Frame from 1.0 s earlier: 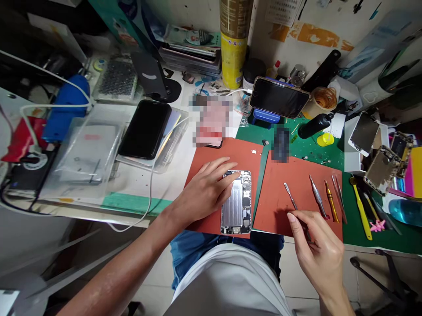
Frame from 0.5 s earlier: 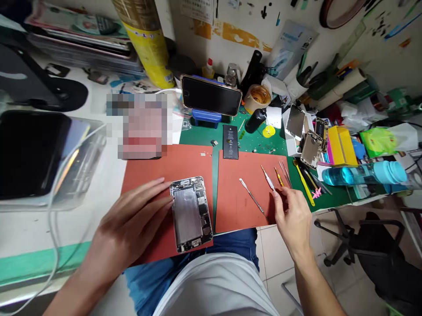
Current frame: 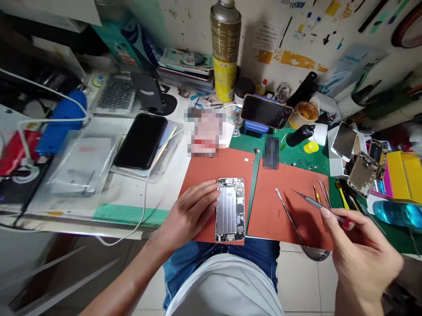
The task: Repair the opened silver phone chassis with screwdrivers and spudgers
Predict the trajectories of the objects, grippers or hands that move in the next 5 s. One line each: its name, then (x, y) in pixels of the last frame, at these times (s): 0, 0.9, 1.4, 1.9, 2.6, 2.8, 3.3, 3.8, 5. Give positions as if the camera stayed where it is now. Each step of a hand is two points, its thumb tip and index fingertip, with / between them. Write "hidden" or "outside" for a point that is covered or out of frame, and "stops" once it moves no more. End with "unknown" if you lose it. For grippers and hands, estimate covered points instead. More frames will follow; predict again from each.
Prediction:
silver screwdriver with red cap: (292, 188) (263, 166) (263, 170) (239, 194) (239, 194) (239, 194) (238, 195) (238, 195) (253, 253)
left hand: (214, 203)/(223, 193) (205, 200)/(215, 196) (203, 198)/(210, 194) (210, 200)/(211, 200) (209, 199)/(209, 201) (209, 199)/(210, 201) (210, 200)/(209, 201) (211, 200)/(210, 201) (213, 205)/(229, 187)

